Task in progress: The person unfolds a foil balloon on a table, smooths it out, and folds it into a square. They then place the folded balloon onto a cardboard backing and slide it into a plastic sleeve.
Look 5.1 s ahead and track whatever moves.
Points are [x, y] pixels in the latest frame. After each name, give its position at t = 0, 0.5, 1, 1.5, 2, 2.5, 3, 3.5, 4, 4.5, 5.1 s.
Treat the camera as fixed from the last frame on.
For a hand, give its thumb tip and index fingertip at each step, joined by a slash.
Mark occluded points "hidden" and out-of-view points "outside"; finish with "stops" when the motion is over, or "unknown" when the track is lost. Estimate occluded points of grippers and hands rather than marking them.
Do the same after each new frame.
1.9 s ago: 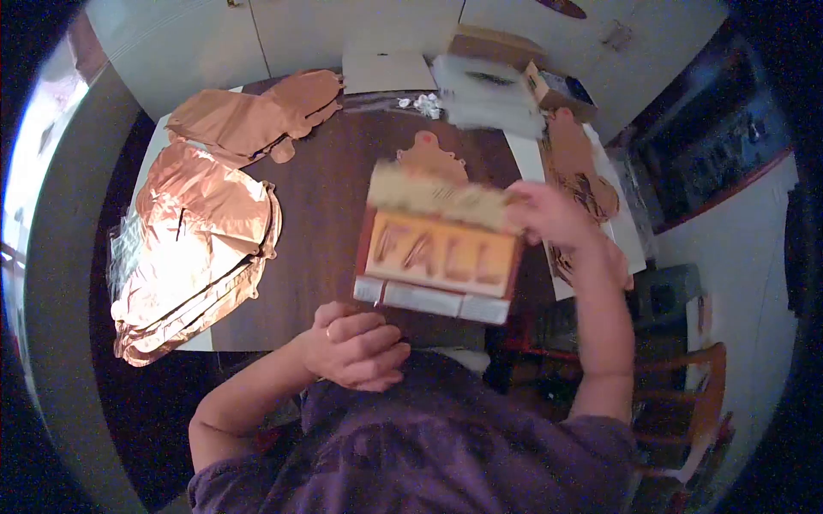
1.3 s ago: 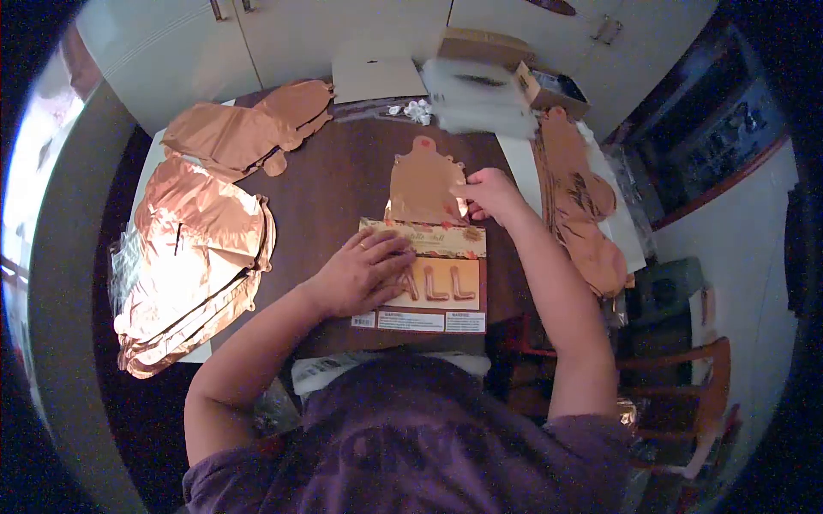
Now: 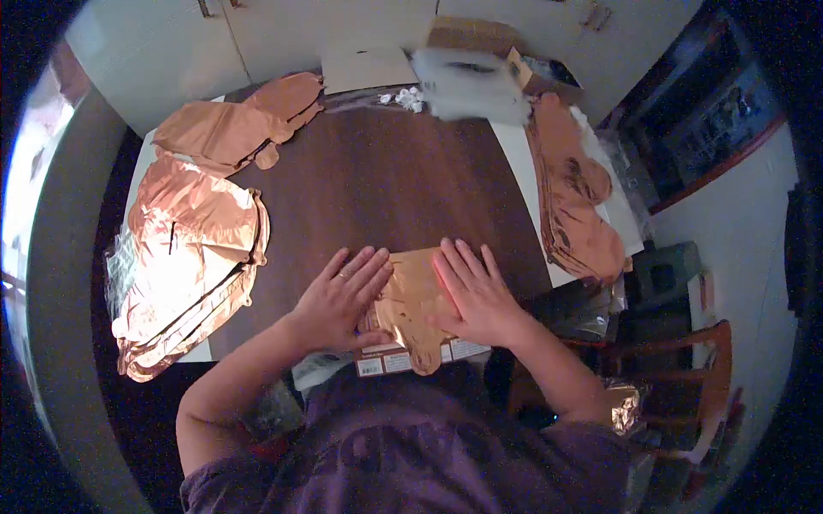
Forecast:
cardboard backing card printed FALL: [418, 312] [417, 331] [471, 244] [423, 272] [410, 265] [410, 266] [410, 266] [410, 266] [419, 272] [422, 283] [387, 290]
rose-gold foil balloon bundle: [414, 298] [420, 317] [462, 236] [413, 258] [399, 253] [401, 251] [401, 251] [401, 251] [410, 262] [414, 276] [386, 276]
left hand: [390, 336]/[385, 261] [388, 366]/[386, 292] [422, 315]/[400, 254] [387, 308]/[386, 258] [369, 292]/[369, 237] [381, 298]/[382, 246] [382, 297]/[377, 240] [361, 287]/[369, 240] [411, 263]/[407, 218] [410, 272]/[401, 224] [356, 307]/[352, 250]
right hand: [432, 317]/[444, 252] [435, 359]/[424, 335] [470, 275]/[458, 252] [467, 325]/[472, 320] [420, 314]/[434, 259] [441, 312]/[465, 259] unknown

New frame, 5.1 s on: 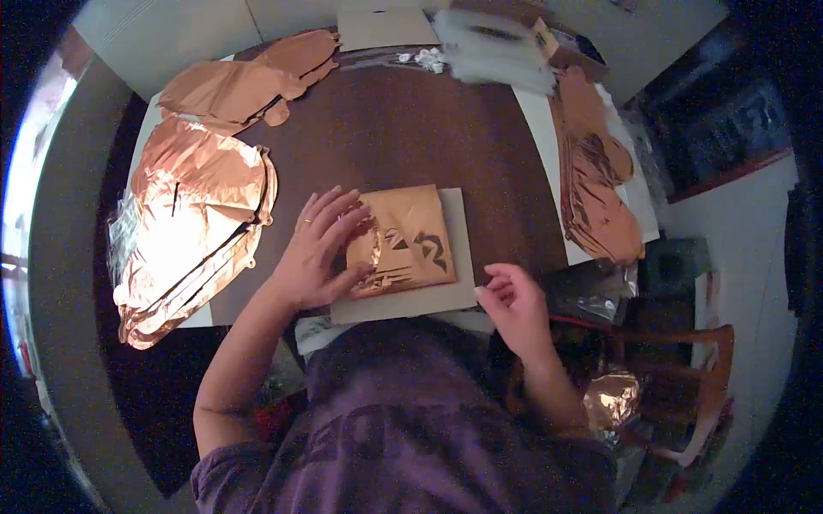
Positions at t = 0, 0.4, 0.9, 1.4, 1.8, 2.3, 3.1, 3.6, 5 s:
cardboard backing card printed FALL: [401, 254] [373, 256] [373, 256] [373, 256] [393, 243] [366, 197] stops
rose-gold foil balloon bundle: [399, 240] [391, 239] [390, 229] [385, 216] [399, 144] [381, 121] [394, 179] [384, 195] [405, 254]
left hand: [365, 271]/[364, 210] [356, 303]/[362, 232] [359, 294]/[361, 226] [355, 277]/[351, 212] [347, 268]/[330, 209] [330, 232]/[315, 188] [366, 165]/[369, 157] [352, 229]/[350, 211] [387, 321]/[387, 301]
right hand: [477, 295]/[488, 267] [433, 290]/[423, 264] [423, 277]/[409, 249] [421, 244]/[410, 222] [442, 130]/[437, 118] [446, 142]/[439, 133] [437, 146]/[443, 106] [430, 208]/[429, 221] [456, 296]/[450, 276]

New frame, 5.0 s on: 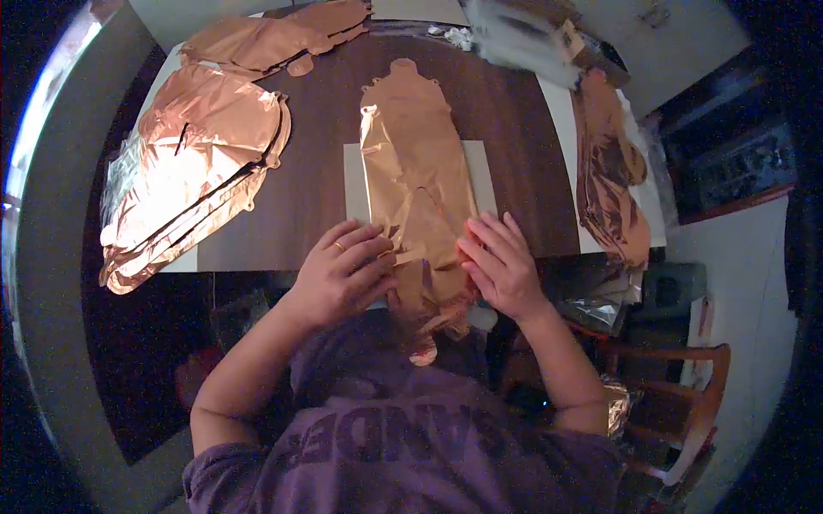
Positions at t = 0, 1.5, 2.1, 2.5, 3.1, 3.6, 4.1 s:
cardboard backing card printed FALL: [419, 203] [419, 203] [441, 117] [417, 166] [429, 163] [429, 163] [428, 188]
rose-gold foil balloon bundle: [418, 212] [425, 183] [450, 123] [419, 142] [431, 134] [431, 134] [437, 156]
left hand: [389, 283]/[393, 258] [375, 277]/[388, 250] [355, 165]/[389, 129] [365, 237]/[388, 214] [430, 208]/[457, 178] [450, 202]/[458, 136] [435, 274]/[443, 201]
right hand: [465, 266]/[462, 242] [471, 264]/[466, 245] [533, 208]/[525, 175] [484, 230]/[472, 201] [394, 287]/[392, 224] [446, 235]/[452, 192] [494, 182]/[500, 193]

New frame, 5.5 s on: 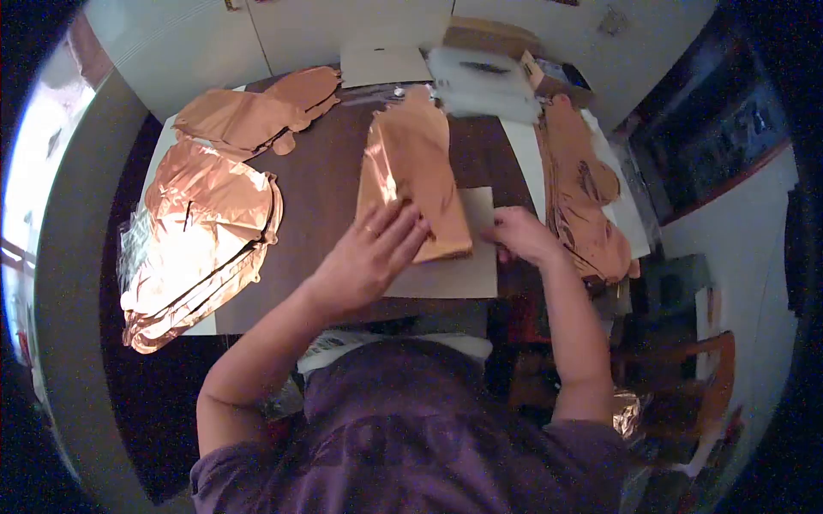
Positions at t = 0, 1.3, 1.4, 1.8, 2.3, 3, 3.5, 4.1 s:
cardboard backing card printed FALL: [432, 243] [427, 251] [427, 251] [427, 251] [427, 251] [427, 251] [427, 251] [430, 287]
rose-gold foil balloon bundle: [413, 182] [425, 203] [425, 203] [433, 207] [433, 207] [433, 207] [433, 207] [423, 238]
left hand: [396, 261]/[422, 222] [386, 281]/[393, 255] [385, 283]/[394, 256] [377, 279]/[392, 247] [383, 301]/[400, 254] [385, 274]/[400, 244] [423, 181]/[433, 144] [406, 282]/[392, 214]
right hand: [482, 233]/[489, 236] [445, 293]/[448, 258] [427, 312]/[433, 267] [408, 323]/[427, 272] [417, 329]/[446, 276] [382, 327]/[396, 275] [384, 331]/[396, 275] [508, 290]/[511, 290]

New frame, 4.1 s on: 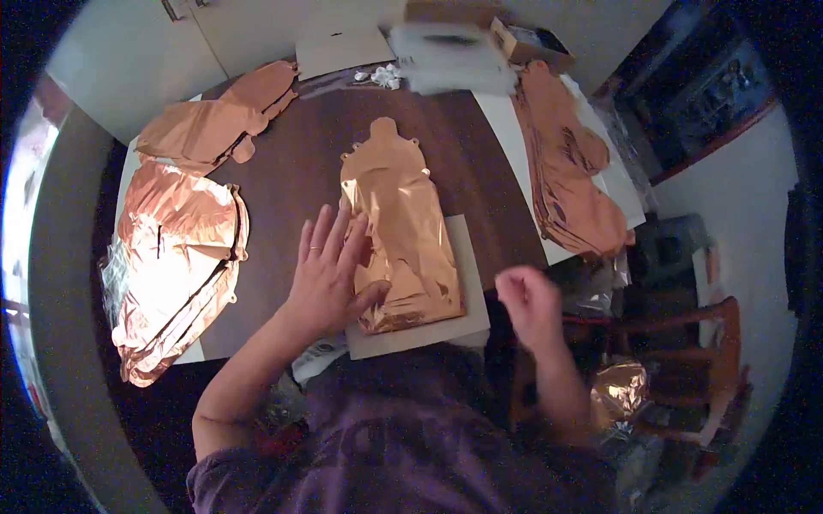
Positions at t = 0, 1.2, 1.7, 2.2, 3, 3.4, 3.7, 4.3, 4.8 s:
cardboard backing card printed FALL: [411, 288] [407, 288] [407, 288] [407, 288] [407, 288] [407, 288] [407, 288] [416, 315] [391, 344]
rose-gold foil balloon bundle: [399, 235] [403, 224] [406, 226] [404, 231] [404, 231] [404, 231] [404, 231] [411, 257] [386, 293]
left hand: [385, 286]/[360, 215] [432, 313]/[413, 248] [428, 320]/[416, 257] [417, 312]/[400, 248] [390, 310]/[386, 244] [413, 316]/[420, 254] [384, 311]/[374, 243] [388, 339]/[374, 272] [345, 321]/[306, 257]
right hand: [496, 283]/[500, 281] [430, 212]/[426, 207] [448, 217]/[461, 171] [424, 298]/[446, 236] [424, 298]/[443, 238] unknown

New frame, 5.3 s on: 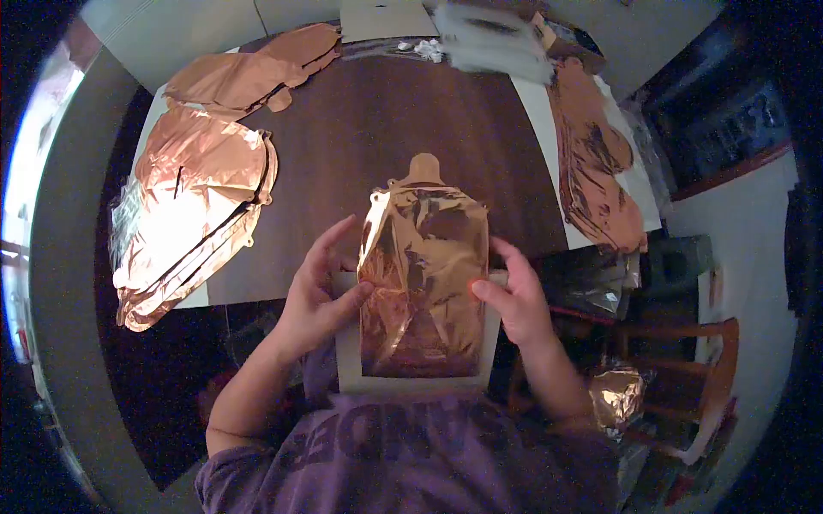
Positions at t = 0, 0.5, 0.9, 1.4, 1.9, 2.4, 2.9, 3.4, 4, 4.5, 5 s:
cardboard backing card printed FALL: [415, 332] [426, 354] [419, 363] [419, 259] [417, 260] [417, 260] [417, 260] [417, 260] [559, 236] [403, 217] [397, 216]
rose-gold foil balloon bundle: [423, 274] [430, 319] [423, 360] [421, 237] [417, 238] [417, 238] [417, 238] [417, 238] [418, 237] [413, 227] [408, 223]
left hand: [373, 292]/[347, 220] [365, 336]/[367, 313] [345, 335]/[339, 328] [433, 263]/[427, 196] [440, 268]/[431, 202] [429, 266]/[416, 198] [398, 272]/[389, 209] [409, 280]/[402, 210] [393, 293]/[403, 209] [393, 283]/[399, 198] [384, 281]/[388, 195]
right hand: [472, 283]/[481, 241] [497, 331]/[493, 306] [500, 320]/[501, 314] [454, 198]/[462, 199] [448, 288]/[463, 233] [433, 277]/[456, 208] [407, 255]/[429, 197] [506, 250]/[519, 233] [616, 272]/[608, 262] [471, 244]/[481, 249] [454, 181]/[448, 171]

